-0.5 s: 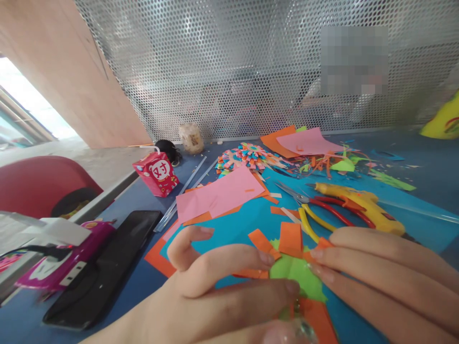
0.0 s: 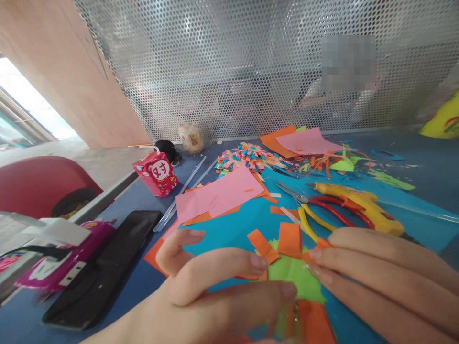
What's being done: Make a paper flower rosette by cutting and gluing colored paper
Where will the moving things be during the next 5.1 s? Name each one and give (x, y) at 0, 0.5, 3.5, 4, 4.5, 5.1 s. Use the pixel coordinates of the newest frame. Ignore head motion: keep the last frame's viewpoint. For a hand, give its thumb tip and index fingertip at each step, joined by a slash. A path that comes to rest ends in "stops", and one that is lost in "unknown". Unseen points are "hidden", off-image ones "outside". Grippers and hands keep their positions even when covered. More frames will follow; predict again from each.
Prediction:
paper flower rosette with green center and orange petals: (295, 281) hidden hidden (273, 261) (276, 257) (275, 247)

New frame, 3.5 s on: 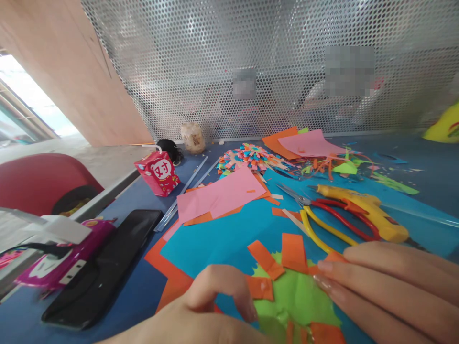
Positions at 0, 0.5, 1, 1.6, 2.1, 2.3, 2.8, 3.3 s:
paper flower rosette with green center and orange petals: hidden (277, 264) (280, 260) (278, 250) (280, 216) (280, 214) (276, 220) (276, 218)

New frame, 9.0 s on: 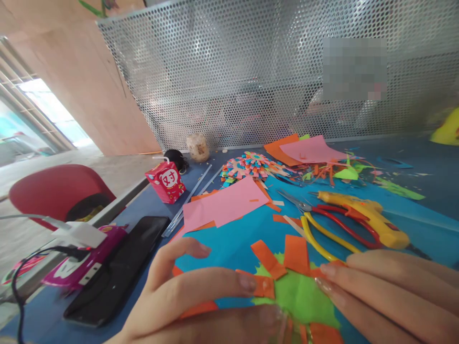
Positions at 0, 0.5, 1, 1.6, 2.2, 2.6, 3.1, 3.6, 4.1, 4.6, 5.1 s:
paper flower rosette with green center and orange petals: hidden (287, 245) (277, 244) (278, 228) (271, 223) (276, 225) (273, 222) (265, 218) (273, 222) (282, 227) (281, 228)

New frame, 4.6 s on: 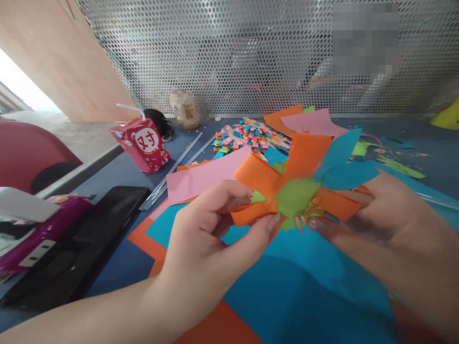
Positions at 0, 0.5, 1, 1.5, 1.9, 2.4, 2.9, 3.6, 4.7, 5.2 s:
paper flower rosette with green center and orange petals: (296, 199) (297, 200) (296, 202) (296, 204) (294, 205) (279, 194) (288, 203) stops
left hand: (274, 222)/(261, 214) (275, 222)/(261, 212) (277, 223)/(262, 218) (277, 225)/(260, 225) (277, 225)/(256, 226) (268, 214)/(252, 215) (276, 219)/(259, 219) (278, 226)/(261, 225) (282, 226)/(272, 206) (282, 223)/(270, 216)

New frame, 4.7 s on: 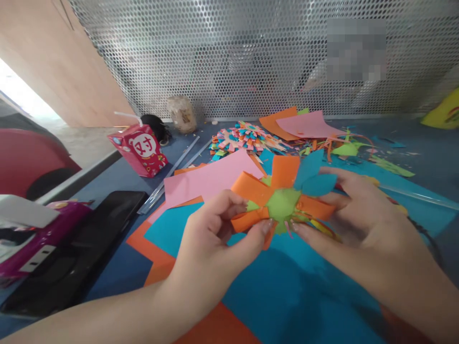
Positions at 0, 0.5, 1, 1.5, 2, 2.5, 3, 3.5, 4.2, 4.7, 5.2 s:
paper flower rosette with green center and orange petals: (283, 204) (281, 203) (288, 206) (270, 194) (264, 195) (285, 206) (277, 231) (277, 234) (276, 232) (274, 241) (272, 242)
left hand: (272, 225)/(263, 206) (272, 223)/(260, 216) (277, 227)/(257, 229) (265, 211)/(244, 205) (252, 203)/(245, 185) (237, 179)/(253, 215) (255, 202)/(264, 200) (255, 203)/(263, 208) (253, 198)/(263, 199) (281, 218)/(276, 181) (263, 207)/(265, 185)
right hand: (296, 220)/(307, 180) (292, 227)/(305, 177) (290, 224)/(306, 176) (294, 230)/(305, 175) (334, 186)/(325, 157) (290, 210)/(301, 215) (284, 233)/(290, 234) (284, 237)/(281, 233) (282, 233)/(297, 236) (279, 242)/(284, 237) (279, 243)/(281, 232)

